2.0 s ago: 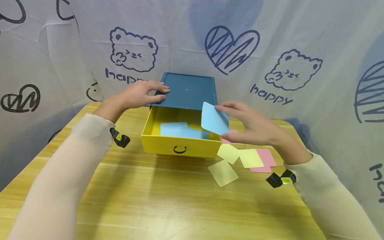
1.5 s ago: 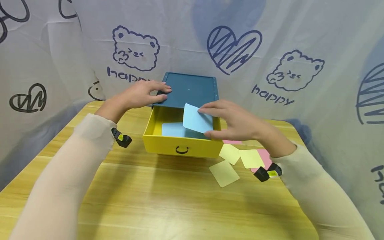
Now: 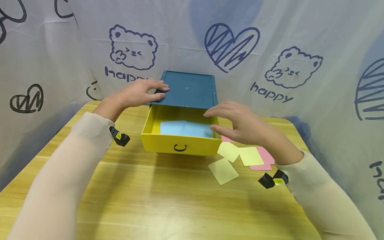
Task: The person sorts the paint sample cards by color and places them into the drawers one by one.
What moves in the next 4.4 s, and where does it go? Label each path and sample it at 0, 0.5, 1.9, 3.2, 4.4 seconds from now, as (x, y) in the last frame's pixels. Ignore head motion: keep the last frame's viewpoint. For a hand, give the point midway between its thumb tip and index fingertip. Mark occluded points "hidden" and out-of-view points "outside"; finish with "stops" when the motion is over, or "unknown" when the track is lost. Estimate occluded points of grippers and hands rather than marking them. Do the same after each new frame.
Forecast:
yellow drawer with ring handle: (181, 135) (181, 135) (182, 133) (184, 116) (184, 116)
dark blue drawer with ring handle: hidden hidden hidden (170, 134) (182, 134)
right hand: (206, 124) (205, 138) (177, 141) (179, 118) (179, 138)

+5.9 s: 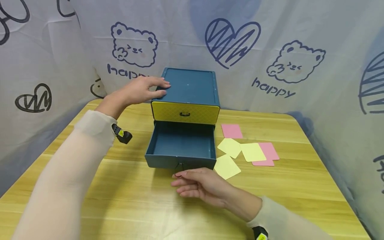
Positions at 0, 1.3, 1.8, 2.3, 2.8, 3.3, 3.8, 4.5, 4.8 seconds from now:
right hand: (177, 172) (227, 154) (222, 159) (221, 164) (230, 165) (231, 168) (234, 170) (235, 170) (235, 167)

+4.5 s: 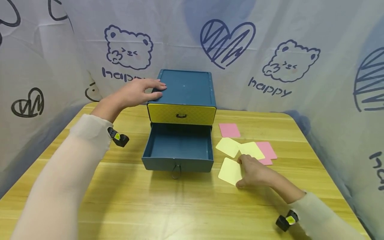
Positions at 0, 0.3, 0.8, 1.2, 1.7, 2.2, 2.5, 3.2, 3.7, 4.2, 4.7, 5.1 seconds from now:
yellow paint sample card: (230, 171) (232, 170) (233, 166) (235, 156) (230, 142) (206, 140) (193, 141) (176, 141) (174, 146) stops
right hand: (234, 171) (234, 168) (232, 164) (234, 155) (229, 143) (207, 142) (196, 142) (180, 141) (190, 138) (218, 132) (237, 137) (245, 146)

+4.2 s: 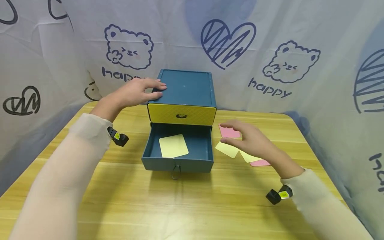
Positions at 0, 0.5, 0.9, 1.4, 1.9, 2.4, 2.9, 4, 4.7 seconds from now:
yellow paint sample card: (249, 156) (249, 156) (249, 156) (252, 154) (249, 154) (251, 148) (242, 145) (195, 140) (194, 150)
right hand: (218, 133) (237, 138) (245, 146) (245, 150) (243, 151) (243, 147) (234, 143) (190, 140) (194, 141)

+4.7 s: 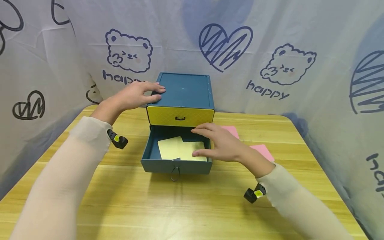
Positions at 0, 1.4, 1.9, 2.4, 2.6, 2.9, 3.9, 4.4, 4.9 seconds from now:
yellow paint sample card: (226, 149) (226, 149) (226, 149) (227, 148) (227, 149) (227, 150) (228, 150) (231, 144) (233, 137)
right hand: (192, 141) (225, 143) (225, 146) (228, 148) (228, 149) (228, 149) (226, 149) (227, 144) (230, 138)

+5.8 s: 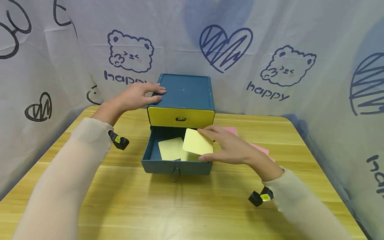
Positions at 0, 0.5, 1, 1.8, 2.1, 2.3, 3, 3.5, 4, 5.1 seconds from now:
dark blue drawer with ring handle: (178, 157) (178, 157) (178, 157) (178, 157) (178, 157) (178, 157) (177, 156) (177, 148) (179, 137) (180, 134)
yellow paint sample card: (197, 142) (178, 140) (174, 148) (174, 148) (174, 148) (174, 148) (174, 148) (174, 148) hidden hidden
right hand: (197, 142) (181, 141) (191, 139) (191, 164) (182, 172) (180, 174) (172, 170) (172, 156) (175, 141) (182, 146)

